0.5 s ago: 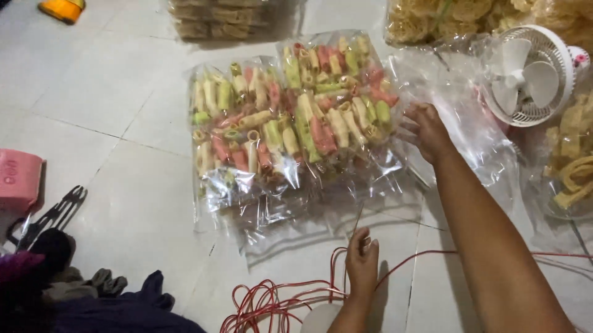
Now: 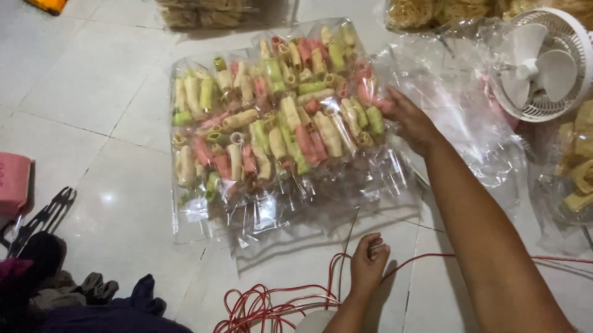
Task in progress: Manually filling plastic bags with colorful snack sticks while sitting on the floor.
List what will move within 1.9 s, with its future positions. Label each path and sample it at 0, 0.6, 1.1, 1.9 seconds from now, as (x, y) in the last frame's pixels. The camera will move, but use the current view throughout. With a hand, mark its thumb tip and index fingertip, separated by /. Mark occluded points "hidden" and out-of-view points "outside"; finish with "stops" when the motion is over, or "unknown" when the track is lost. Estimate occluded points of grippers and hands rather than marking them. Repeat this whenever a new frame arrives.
empty clear plastic bag: (463, 125) (463, 125) (460, 130) (463, 102)
right hand: (398, 109)/(391, 89) (408, 184)/(412, 177) (419, 181)/(421, 176) (476, 81)/(473, 79)

